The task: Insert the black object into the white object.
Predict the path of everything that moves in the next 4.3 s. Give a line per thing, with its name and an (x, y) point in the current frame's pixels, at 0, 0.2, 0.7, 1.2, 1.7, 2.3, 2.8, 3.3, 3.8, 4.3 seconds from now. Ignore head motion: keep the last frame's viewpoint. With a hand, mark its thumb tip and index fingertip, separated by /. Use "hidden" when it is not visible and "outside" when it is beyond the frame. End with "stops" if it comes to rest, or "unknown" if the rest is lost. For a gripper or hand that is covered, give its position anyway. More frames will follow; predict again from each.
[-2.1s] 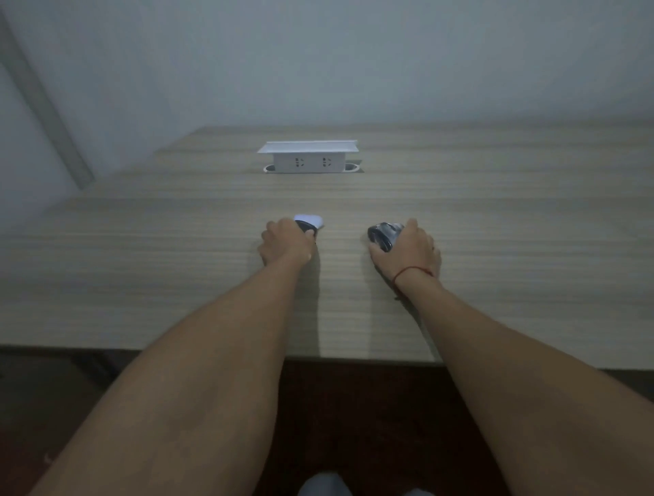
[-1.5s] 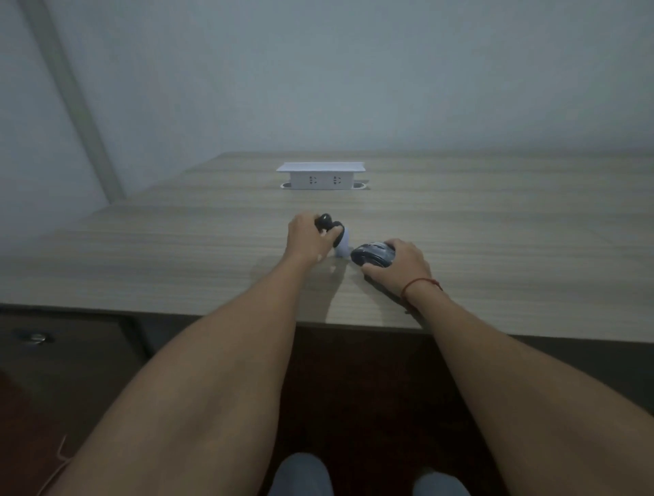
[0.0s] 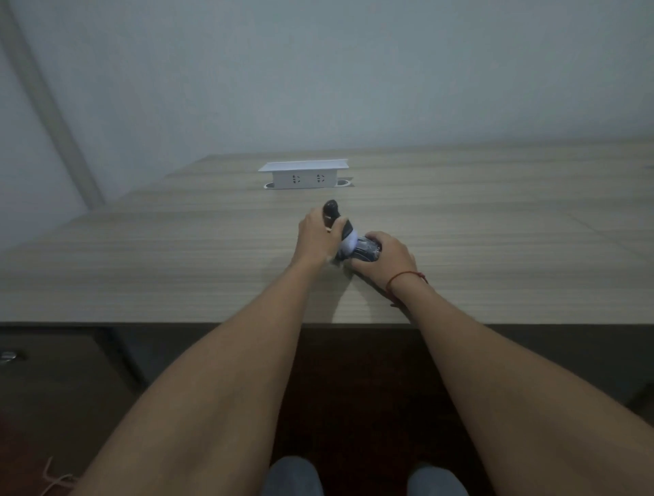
small black-handled brush with white bristles: (342, 227) (322, 234) (324, 223) (330, 221) (322, 235) (324, 232) (336, 226) stops
left hand: (339, 214)/(331, 215) (319, 223)/(311, 223) (320, 212)/(310, 213) (325, 210)/(318, 210) (317, 226)/(309, 225) (322, 220)/(315, 220) (334, 215)/(326, 217) stops
right hand: (344, 261)/(359, 244) (343, 262)/(364, 239) (341, 263)/(365, 235) (350, 267)/(361, 237) (336, 247)/(377, 238) (337, 249)/(369, 238) (327, 264)/(363, 244) (332, 262)/(362, 242) (335, 258)/(361, 247) (346, 265)/(365, 244)

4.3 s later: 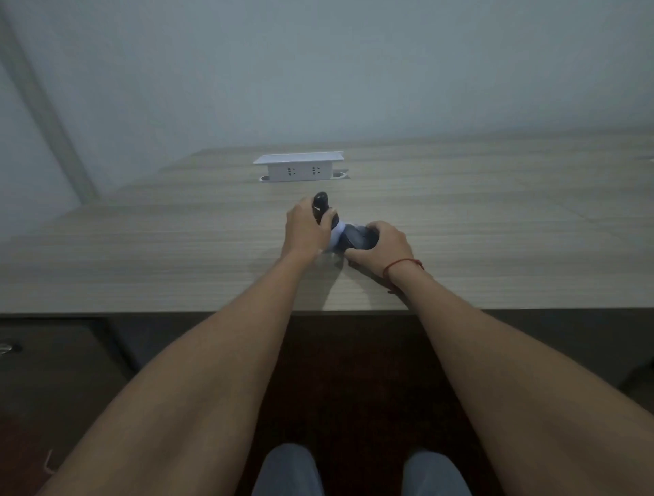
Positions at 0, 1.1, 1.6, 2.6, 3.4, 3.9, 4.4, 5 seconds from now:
small black-handled brush with white bristles: (331, 219) (317, 222) (312, 229) (337, 241) (314, 232) (312, 219) (317, 226) (311, 229)
left hand: (330, 207)/(321, 210) (315, 212)/(305, 211) (310, 217)/(302, 218) (336, 232)/(334, 236) (309, 219)/(301, 217) (303, 205)/(293, 201) (315, 213)/(304, 204) (307, 218)/(300, 209)
right hand: (341, 255)/(360, 234) (341, 255)/(351, 232) (334, 244)/(354, 234) (362, 227)/(375, 228) (335, 256)/(353, 235) (339, 262)/(350, 229) (332, 250)/(357, 230) (347, 256)/(361, 221)

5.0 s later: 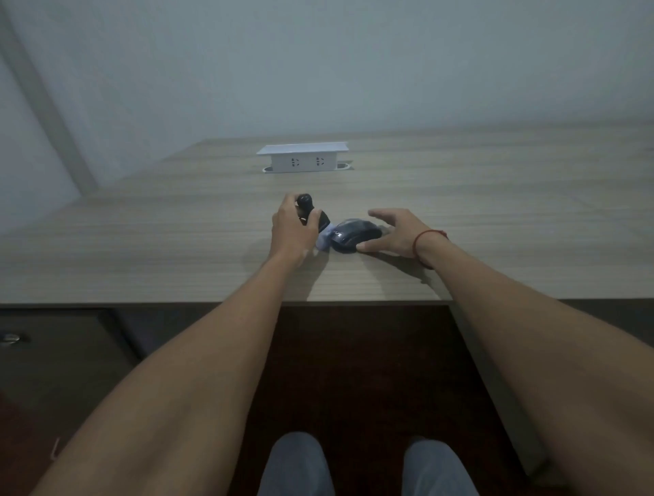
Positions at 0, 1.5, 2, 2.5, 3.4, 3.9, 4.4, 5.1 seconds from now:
small black-handled brush with white bristles: (319, 220) (345, 199) (340, 212) (339, 202) (349, 211) (347, 206) (331, 227) (331, 226)
dark gray computer mouse: (356, 235) (362, 232) (361, 233) (360, 234) (368, 232) stops
left hand: (315, 208)/(307, 199) (344, 189)/(337, 179) (337, 199)/(328, 192) (335, 190)/(325, 183) (352, 196)/(340, 195) (345, 196)/(331, 188) (329, 212)/(319, 215) (332, 214)/(320, 211)
right hand: (355, 247)/(368, 212) (338, 242)/(367, 218) (340, 245)/(360, 234) (341, 243)/(365, 221) (338, 243)/(358, 232) (342, 244)/(360, 223) (347, 245)/(358, 221) (342, 246)/(362, 216)

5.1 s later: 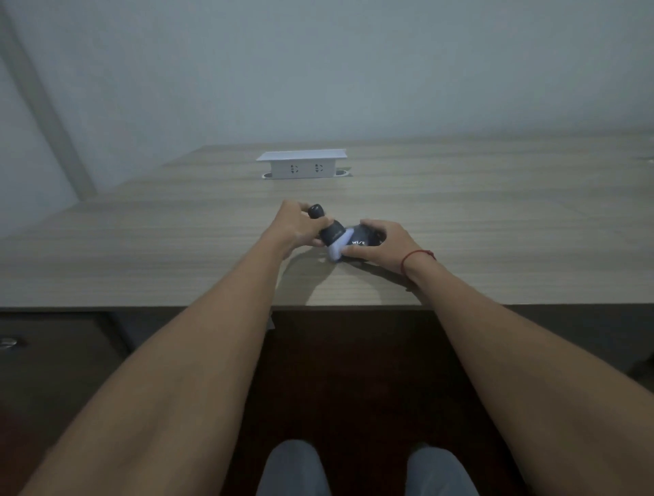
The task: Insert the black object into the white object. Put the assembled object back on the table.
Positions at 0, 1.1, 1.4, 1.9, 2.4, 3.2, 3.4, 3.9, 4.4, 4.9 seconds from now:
small black-handled brush with white bristles: (330, 232) (315, 233) (326, 252) (324, 242) (333, 216) (315, 228) (319, 229) (314, 239) (317, 240) (329, 222)
dark gray computer mouse: (365, 239) (361, 255) (359, 247) (356, 245) (354, 237) (355, 240) (358, 237) (357, 240) (363, 235) (367, 220)
left hand: (330, 220)/(318, 217) (312, 221)/(297, 218) (326, 241)/(316, 241) (324, 230)/(318, 230) (329, 202)/(322, 194) (311, 215)/(301, 210) (315, 214)/(303, 210) (308, 225)/(288, 238) (324, 243)/(319, 222) (331, 222)/(330, 221)
right hand: (340, 251)/(360, 222) (348, 231)/(354, 241) (356, 223)/(363, 238) (343, 224)/(362, 237) (330, 252)/(348, 239) (362, 252)/(360, 221) (384, 234)/(382, 213) (341, 232)/(361, 219) (346, 240)/(359, 225) (358, 222)/(366, 223)

